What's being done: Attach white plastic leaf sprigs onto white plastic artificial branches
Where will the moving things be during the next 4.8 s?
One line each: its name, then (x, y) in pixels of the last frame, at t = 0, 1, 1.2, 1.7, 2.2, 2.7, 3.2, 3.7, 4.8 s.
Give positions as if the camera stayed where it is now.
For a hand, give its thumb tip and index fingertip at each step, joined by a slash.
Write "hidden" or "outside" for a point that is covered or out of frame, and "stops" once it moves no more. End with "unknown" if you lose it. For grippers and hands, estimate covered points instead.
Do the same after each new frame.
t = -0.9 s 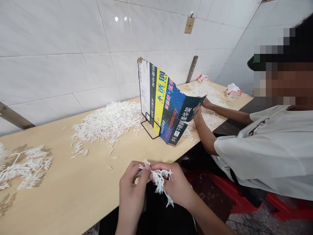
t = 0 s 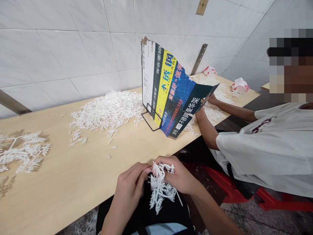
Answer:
white plastic branch with leaf sprigs: (159, 185) (158, 186) (154, 180) (154, 174) (160, 187) (155, 183) (158, 193) (162, 183) (153, 195)
left hand: (149, 168)/(152, 172) (130, 158)/(134, 163) (127, 142)/(109, 127) (148, 166)/(148, 173) (137, 167)/(137, 175) (127, 143)/(128, 138) (142, 194)/(139, 209) (155, 177)/(159, 175) (130, 161)/(130, 167)
right hand: (154, 173)/(155, 175) (148, 182)/(151, 185) (148, 166)/(152, 173) (147, 170)/(152, 174) (160, 166)/(159, 175) (147, 165)/(155, 173) (160, 165)/(160, 178) (152, 180)/(154, 183) (151, 183)/(155, 192)

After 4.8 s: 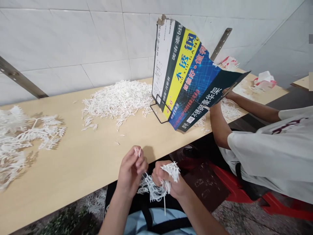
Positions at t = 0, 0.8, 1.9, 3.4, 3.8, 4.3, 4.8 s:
white plastic branch with leaf sprigs: (160, 183) (148, 155) (144, 153) (148, 159) (148, 157) (148, 160) (148, 162)
left hand: (139, 148)/(138, 155) (145, 145)/(146, 138) (138, 143)/(138, 148) (145, 146)/(146, 148) (149, 144)/(149, 150) (147, 146)/(147, 152) (148, 147)/(148, 153)
right hand: (159, 171)/(162, 180) (145, 137)/(137, 131) (156, 142)/(153, 127) (144, 143)/(141, 141) (149, 138)/(151, 143) (146, 138)/(142, 134) (159, 125)/(158, 133)

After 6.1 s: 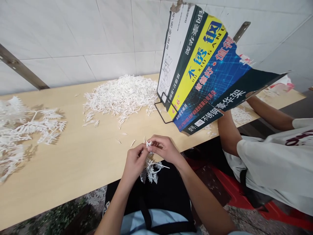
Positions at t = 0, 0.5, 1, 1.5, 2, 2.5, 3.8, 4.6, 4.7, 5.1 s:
white plastic branch with leaf sprigs: (151, 163) (151, 167) (148, 172) (150, 164) (149, 173) (146, 170) (151, 160) stops
left hand: (149, 147)/(148, 155) (150, 152)/(147, 160) (144, 152)/(139, 161) (150, 148)/(146, 158) (148, 156)/(142, 165) (144, 147)/(142, 156) (151, 147)/(149, 143) (148, 149)/(149, 153) (147, 147)/(148, 148) (149, 148)/(150, 153)
right hand: (147, 147)/(147, 146) (149, 143)/(156, 152) (155, 134)/(157, 143) (149, 147)/(146, 146) (151, 139)/(144, 133) (144, 135)/(137, 127) (150, 141)/(145, 140) (157, 131)/(155, 127) (155, 133)/(151, 126) (153, 134)/(153, 139)

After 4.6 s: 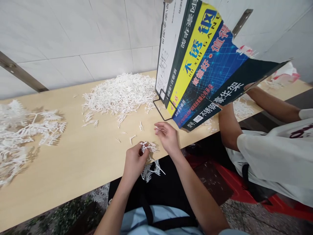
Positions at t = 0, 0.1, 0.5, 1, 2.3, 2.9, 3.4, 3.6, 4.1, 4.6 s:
left hand: (148, 147)/(149, 151) (146, 145)/(148, 146) (148, 146)/(150, 151) (146, 144)/(148, 147) (143, 143)/(145, 145) (150, 145)/(151, 150) (144, 142)/(146, 144) (148, 142)/(150, 145) (145, 142)/(146, 143) (139, 140)/(142, 130)
right hand: (157, 128)/(154, 125) (153, 130)/(150, 124) (152, 131)/(152, 137) (146, 138)/(148, 142) (145, 140)/(143, 141) (156, 127)/(157, 136) (146, 141)/(143, 136) (148, 136)/(154, 145) (150, 131)/(149, 121) (142, 146)/(142, 145)

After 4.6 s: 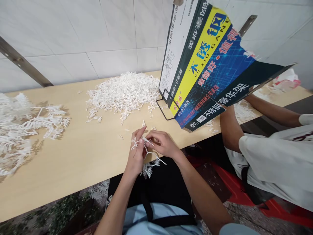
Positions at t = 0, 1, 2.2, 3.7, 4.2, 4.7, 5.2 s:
left hand: (142, 137)/(145, 127) (145, 138)/(146, 142) (150, 140)/(148, 146) (150, 140)/(152, 144) (145, 138)/(147, 143) (153, 142)/(154, 147) (149, 142)/(150, 148)
right hand: (146, 143)/(145, 142) (149, 140)/(143, 135) (153, 129)/(153, 136) (148, 138)/(145, 143) (150, 136)/(145, 136) (160, 125)/(160, 129) (152, 131)/(153, 135)

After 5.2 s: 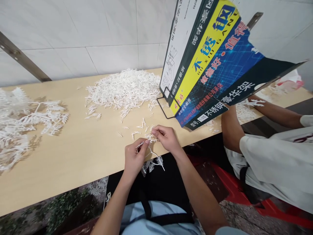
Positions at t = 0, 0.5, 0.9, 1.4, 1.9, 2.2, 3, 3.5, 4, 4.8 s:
white plastic branch with leaf sprigs: (151, 153) (144, 153) (151, 180) (154, 184) (147, 184) (146, 175) (147, 170) (147, 166) (144, 166) (142, 169)
bare white plastic twig: hidden hidden hidden (105, 163) (108, 155) stops
left hand: (149, 141)/(150, 146) (134, 134)/(135, 139) (125, 146)/(126, 149) (98, 155)/(99, 159) (142, 152)/(146, 150) (141, 149)/(145, 152) (152, 155)/(151, 140) (148, 144)/(147, 145) (149, 148)/(151, 151) (148, 149)/(144, 158)
right hand: (152, 129)/(153, 134) (159, 131)/(149, 129) (168, 192)/(151, 170) (152, 163)/(147, 165) (144, 162)/(139, 164) (154, 165)/(139, 162) (149, 148)/(137, 144) (144, 142)/(146, 145) (147, 142)/(151, 148) (161, 130)/(166, 139)

